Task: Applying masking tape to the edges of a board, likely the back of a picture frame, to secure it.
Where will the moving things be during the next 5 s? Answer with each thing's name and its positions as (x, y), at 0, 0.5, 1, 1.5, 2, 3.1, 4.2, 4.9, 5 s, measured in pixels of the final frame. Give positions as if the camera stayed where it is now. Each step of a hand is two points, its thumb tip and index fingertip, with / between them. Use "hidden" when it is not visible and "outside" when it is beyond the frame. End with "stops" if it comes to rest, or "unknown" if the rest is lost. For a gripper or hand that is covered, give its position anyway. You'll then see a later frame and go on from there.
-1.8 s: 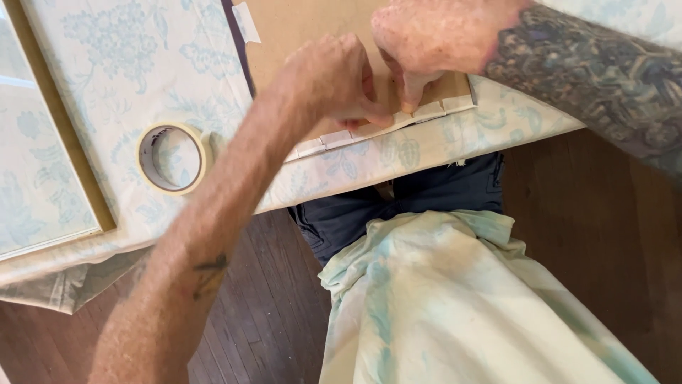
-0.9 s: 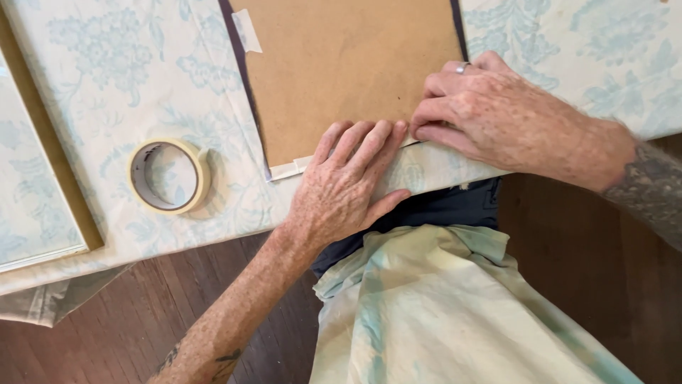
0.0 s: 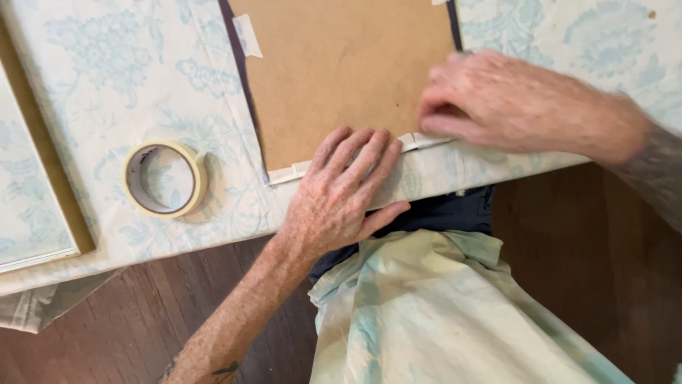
brown backing board wrapped with a dark red print: (346, 55) (348, 51) (352, 52) (353, 55) (350, 49) (360, 12) (346, 37) (342, 41) (338, 40)
left hand: (410, 200)/(396, 138) (396, 189)/(379, 144) (377, 181)/(354, 145) (373, 180)/(351, 145) (371, 179)/(353, 147) (247, 171)/(224, 131) (400, 196)/(376, 155) (391, 191)/(373, 162) (391, 192)/(373, 162)
right hand: (416, 129)/(430, 126) (401, 138)/(414, 129) (385, 146)/(399, 137) (379, 151)/(396, 148) (412, 127)/(426, 131) (490, 149)/(507, 102) (438, 137)/(444, 139) (428, 135)/(439, 135) (422, 142)/(433, 139)

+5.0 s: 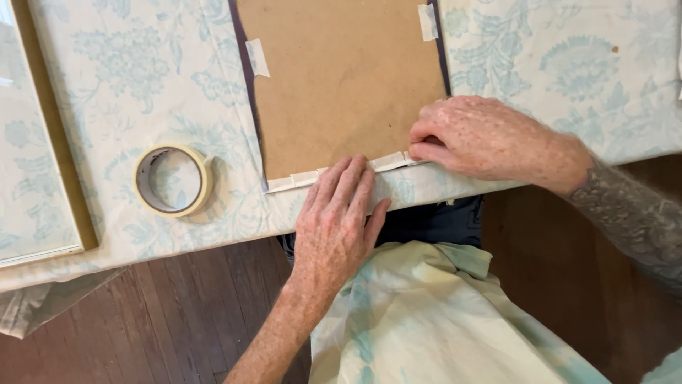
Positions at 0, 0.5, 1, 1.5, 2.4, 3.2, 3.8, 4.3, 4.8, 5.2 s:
brown backing board wrapped with a dark red print: (343, 62) (346, 63) (346, 61) (349, 45) outside outside outside outside (366, 65) (352, 68)
left hand: (388, 198)/(371, 169) (387, 197)/(370, 169) (381, 200)/(360, 165) (291, 164)/(249, 132) (159, 28)/outside outside outside outside (255, 103)/(243, 68) (231, 103)/(216, 68)
right hand: (416, 155)/(426, 154) (421, 158)/(430, 155) (454, 138)/(457, 139) (487, 143)/(472, 99) outside outside outside (525, 60)/(474, 38) (426, 158)/(422, 110) (492, 134)/(494, 81)

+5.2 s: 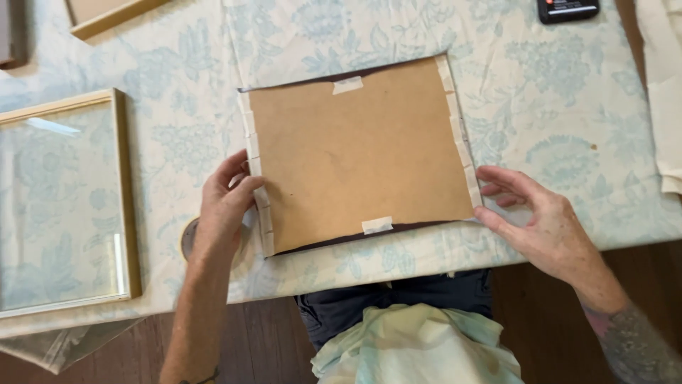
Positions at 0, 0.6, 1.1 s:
left hand: (259, 180)/(250, 151) (262, 160)/(249, 155) (307, 255)/(282, 207)
right hand: (479, 215)/(479, 170) (490, 210)/(477, 180) (452, 247)/(452, 214)

